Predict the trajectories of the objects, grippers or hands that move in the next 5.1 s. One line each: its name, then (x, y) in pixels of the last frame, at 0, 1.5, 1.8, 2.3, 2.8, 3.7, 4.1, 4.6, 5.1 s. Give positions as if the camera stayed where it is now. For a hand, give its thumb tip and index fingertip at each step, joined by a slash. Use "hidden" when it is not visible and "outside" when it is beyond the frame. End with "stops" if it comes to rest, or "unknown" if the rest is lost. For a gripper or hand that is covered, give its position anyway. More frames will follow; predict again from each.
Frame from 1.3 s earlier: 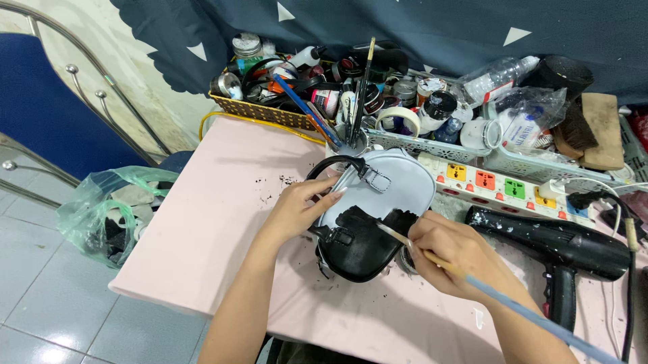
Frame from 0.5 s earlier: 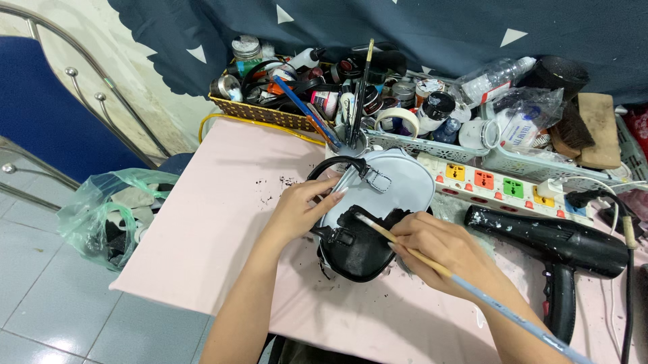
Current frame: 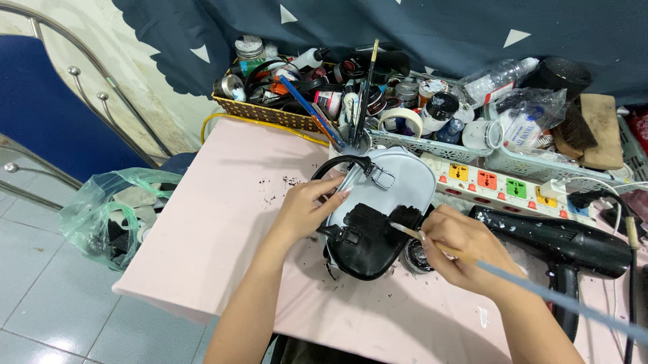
long paintbrush with blue and wood handle: (496, 271) (496, 269) (511, 263) (503, 268) (493, 261) (492, 262) (513, 267) (514, 254) (499, 257)
left hand: (345, 194)/(344, 181) (346, 195)/(346, 179) (347, 196)/(345, 182) (344, 193)/(338, 188) (347, 196)/(338, 194) stops
right hand: (415, 241)/(430, 237) (420, 241)/(434, 238) (435, 234)/(447, 235) (436, 227)/(443, 238) (428, 220)/(436, 235) (420, 219)/(430, 231) (447, 218)/(455, 233) (448, 215)/(453, 231) (428, 215)/(436, 229)

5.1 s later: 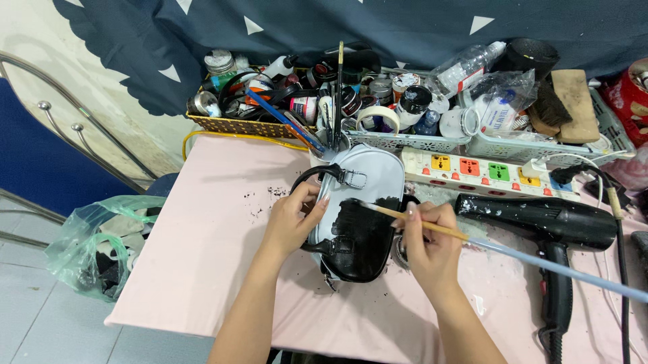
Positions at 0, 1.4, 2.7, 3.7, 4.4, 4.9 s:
long paintbrush with blue and wood handle: (484, 245) (491, 241) (453, 297) (478, 300) (453, 302) (504, 283)
right hand: (411, 210)/(420, 223) (424, 211)/(431, 224) (405, 257)/(418, 260) (419, 257)/(434, 263) (402, 269)/(418, 268) (427, 255)/(439, 255)

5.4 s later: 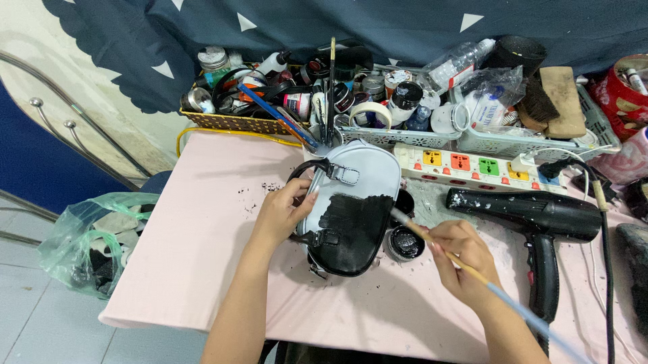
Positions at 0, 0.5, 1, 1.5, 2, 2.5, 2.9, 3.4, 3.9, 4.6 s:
long paintbrush with blue and wood handle: (486, 283) (482, 276) (474, 288) (503, 259) (471, 290) (513, 262) (503, 266) (498, 253) (525, 255) (494, 251)
right hand: (425, 249)/(430, 251) (429, 240)/(434, 240) (429, 255)/(440, 254) (437, 224)/(447, 224) (424, 255)/(435, 258) (446, 224)/(460, 233) (436, 217)/(448, 230) (434, 217)/(444, 226) (464, 244)/(473, 241) (434, 251)/(441, 248)

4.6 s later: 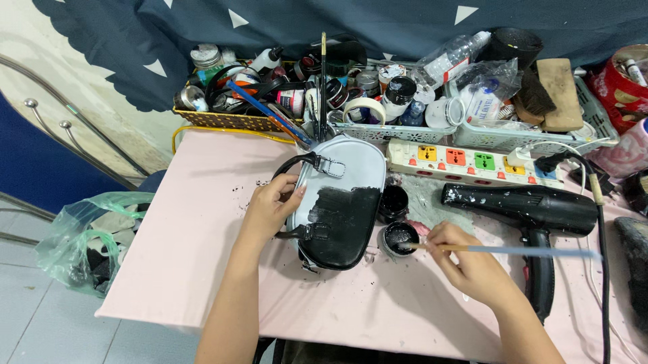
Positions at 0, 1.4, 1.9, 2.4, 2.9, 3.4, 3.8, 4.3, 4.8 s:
long paintbrush with blue and wood handle: (486, 249) (485, 241) (503, 240) (485, 270) (477, 265) (503, 269) (505, 259) (481, 275) (479, 271)
right hand: (426, 249)/(433, 246) (417, 216)/(430, 218) (434, 216)/(448, 218) (425, 230)/(438, 234) (426, 224)/(440, 229) (445, 222)/(459, 229) (437, 223)/(452, 230) (426, 228)/(438, 232) (418, 226)/(430, 233)

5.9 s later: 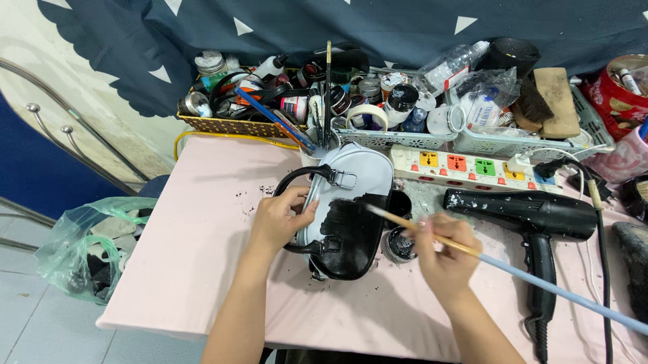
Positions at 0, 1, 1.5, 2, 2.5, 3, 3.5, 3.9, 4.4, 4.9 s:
long paintbrush with blue and wood handle: (490, 261) (484, 260) (463, 254) (467, 242) (491, 250) (504, 240) (494, 232) (486, 247) (516, 258) (463, 290)
right hand: (421, 220)/(431, 232) (418, 210)/(426, 227) (397, 213)/(408, 228) (398, 207)/(408, 221) (430, 203)/(437, 220) (441, 199)/(449, 216) (433, 200)/(440, 213) (427, 211)/(435, 223) (453, 216)/(462, 228) (419, 255)/(430, 259)

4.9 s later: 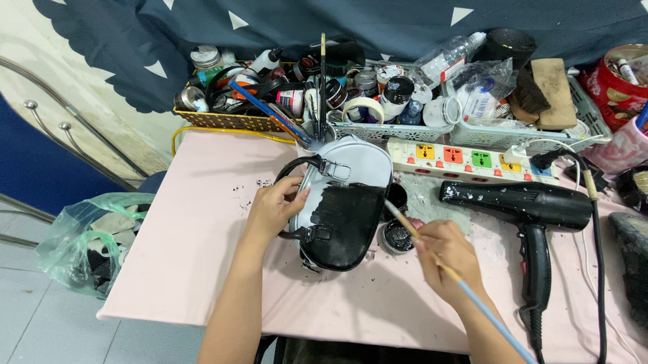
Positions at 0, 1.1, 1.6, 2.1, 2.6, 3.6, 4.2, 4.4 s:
long paintbrush with blue and wood handle: (458, 280) (453, 297) (459, 287) (455, 287) (457, 305) (483, 275) (462, 275) (520, 280)
right hand: (414, 246)/(425, 250) (402, 257)/(418, 265) (408, 249)/(417, 262) (407, 251)/(419, 252) (410, 261)/(425, 272) (428, 232)/(434, 235) (419, 237)/(428, 243) (464, 237)/(479, 239)

